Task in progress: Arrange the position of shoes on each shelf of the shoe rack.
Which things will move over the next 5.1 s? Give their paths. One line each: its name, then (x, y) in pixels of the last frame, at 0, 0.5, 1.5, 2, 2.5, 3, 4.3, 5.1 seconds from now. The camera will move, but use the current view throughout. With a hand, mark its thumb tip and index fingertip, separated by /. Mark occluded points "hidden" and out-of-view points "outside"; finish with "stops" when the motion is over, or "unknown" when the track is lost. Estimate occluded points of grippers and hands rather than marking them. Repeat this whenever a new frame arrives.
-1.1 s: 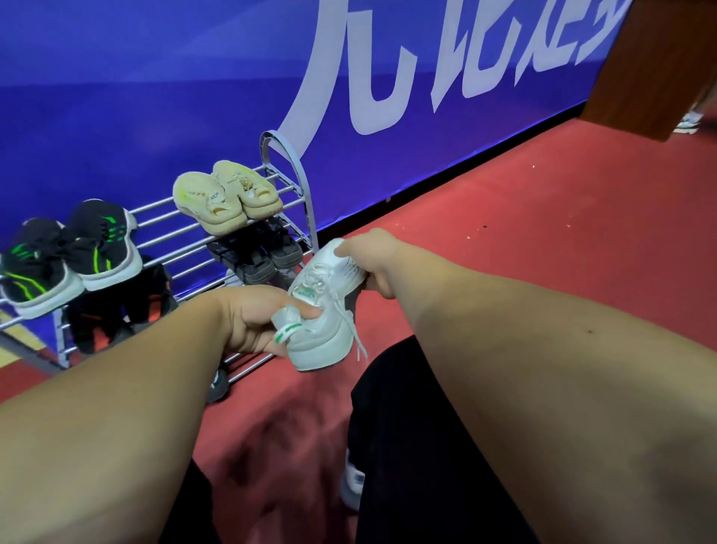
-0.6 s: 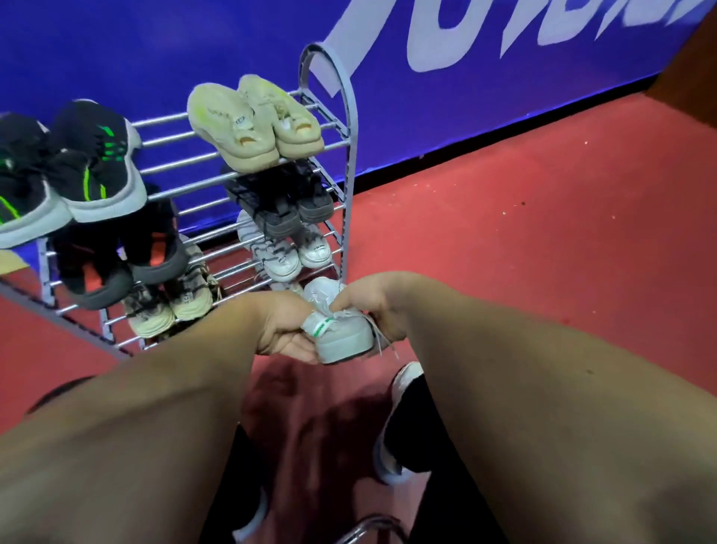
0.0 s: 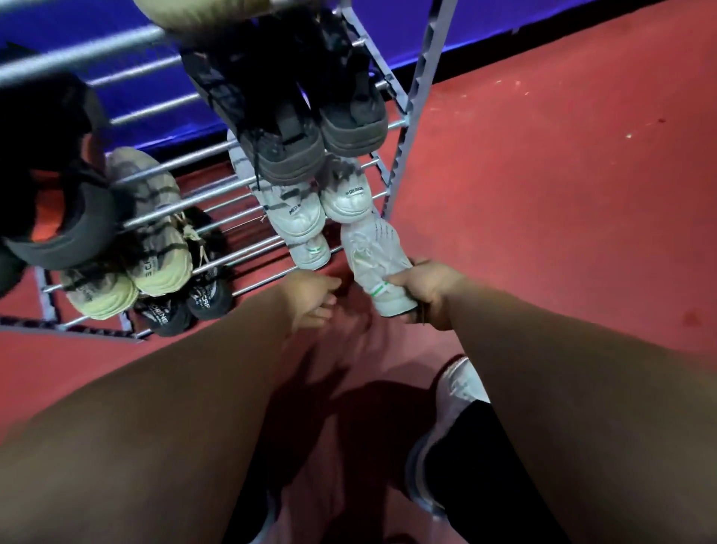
white sneaker with green heel tab: (378, 265) (357, 235) (350, 235) stops
left hand: (339, 278)/(339, 289) (309, 255)/(295, 255) (312, 257)/(300, 251) (312, 257)/(313, 252) (314, 258)/(302, 249) (299, 216)/(311, 239) (249, 226)/(251, 242) outside
right hand: (383, 280)/(385, 274) (362, 232)/(368, 224) (350, 235)/(352, 220) (352, 235)/(356, 221) (351, 238)/(353, 226) (335, 220)/(338, 231) (365, 178)/(365, 190) outside

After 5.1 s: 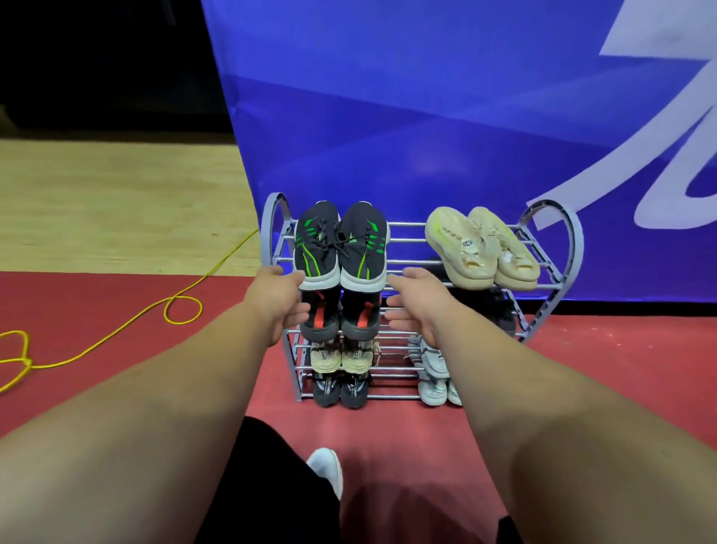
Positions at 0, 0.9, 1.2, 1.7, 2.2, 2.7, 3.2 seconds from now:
left hand: (301, 273)/(286, 271) (312, 276)/(295, 268) (306, 276)/(301, 286) (380, 256)/(347, 221) (441, 213)/(390, 151) (458, 270)/(424, 247) (504, 274)/(470, 278)
right hand: (388, 278)/(400, 275) (380, 276)/(386, 269) (401, 285)/(415, 284) (457, 281)/(487, 241) (528, 243)/(567, 190) (540, 276)/(558, 279) (520, 280)/(517, 275)

